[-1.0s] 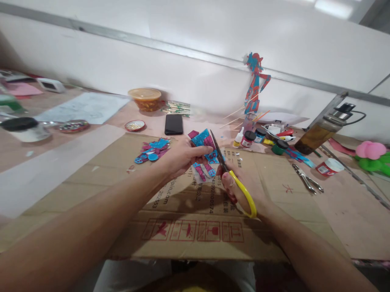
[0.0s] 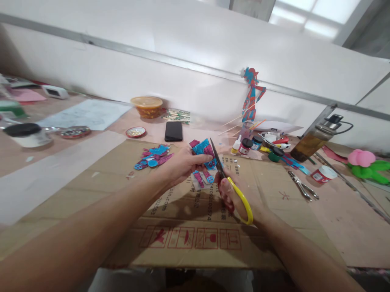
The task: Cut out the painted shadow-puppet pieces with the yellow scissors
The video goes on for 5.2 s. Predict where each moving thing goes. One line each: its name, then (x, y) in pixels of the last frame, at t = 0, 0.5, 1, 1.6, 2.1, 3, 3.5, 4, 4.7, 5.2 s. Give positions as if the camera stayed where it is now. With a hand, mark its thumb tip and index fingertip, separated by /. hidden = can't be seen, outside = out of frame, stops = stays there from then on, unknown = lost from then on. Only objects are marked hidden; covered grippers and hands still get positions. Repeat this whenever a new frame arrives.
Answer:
blue and magenta puppet piece: (205, 151) (205, 151) (206, 151) (208, 156) (208, 156) (210, 158) (207, 158) (208, 158) (211, 162) (207, 157)

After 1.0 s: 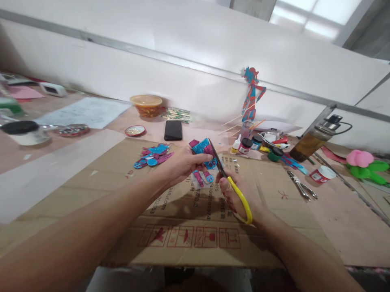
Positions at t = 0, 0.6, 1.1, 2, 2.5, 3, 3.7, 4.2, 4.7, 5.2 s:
blue and magenta puppet piece: (205, 150) (208, 155) (208, 155) (209, 157) (207, 157) (208, 158) (211, 161) (207, 156) stops

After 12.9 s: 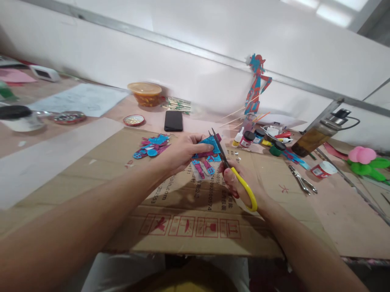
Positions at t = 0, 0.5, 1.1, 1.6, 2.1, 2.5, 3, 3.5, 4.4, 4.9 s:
blue and magenta puppet piece: (209, 147) (208, 152) (210, 151) (209, 151) (208, 151) (210, 149) (212, 154) (214, 155) (223, 158) (225, 159)
left hand: (219, 151)/(212, 150) (219, 146)/(209, 148) (222, 148)/(208, 151) (221, 147)/(207, 152) (220, 149)/(207, 149) (221, 148)/(208, 148) (223, 149)/(209, 152) (224, 150)/(212, 150) (230, 150)/(214, 156) (231, 153)/(217, 153)

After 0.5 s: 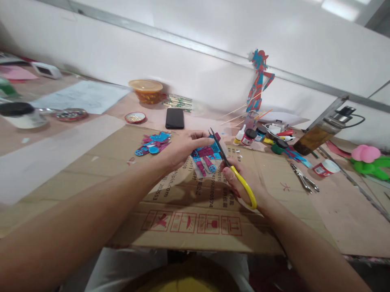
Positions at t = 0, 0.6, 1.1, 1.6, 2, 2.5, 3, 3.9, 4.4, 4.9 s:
blue and magenta puppet piece: (209, 149) (211, 149) (210, 149) (210, 149) (211, 147) (213, 152) (215, 152) (225, 156) (226, 156) (233, 156)
left hand: (220, 144)/(210, 146) (223, 146)/(210, 149) (222, 145)/(208, 149) (221, 146)/(208, 146) (222, 145)/(210, 146) (224, 147)/(210, 149) (225, 148)/(213, 148) (231, 147)/(215, 154) (232, 151)/(218, 151) (230, 149)/(220, 158)
right hand: (219, 166)/(219, 174) (221, 173)/(219, 170) (220, 173)/(219, 172) (219, 172)/(219, 171) (217, 171)/(214, 168) (220, 171)/(219, 171) (218, 169)/(216, 170) (225, 177)/(224, 171) (223, 177)/(222, 170) (219, 172)/(230, 182)

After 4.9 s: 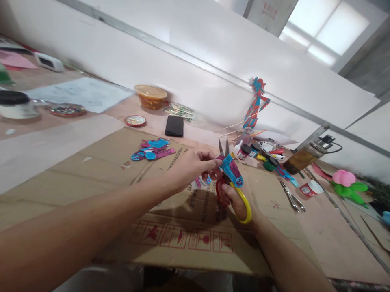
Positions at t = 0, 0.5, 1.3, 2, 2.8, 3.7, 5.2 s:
blue and magenta puppet piece: (231, 170) (235, 169) (239, 167) (236, 168) (236, 165) (235, 162) (221, 184)
left hand: (230, 163)/(218, 171) (235, 165)/(218, 175) (229, 168)/(217, 178) (223, 166)/(216, 179) (225, 165)/(217, 178) (226, 166)/(215, 179) (227, 175)/(217, 177)

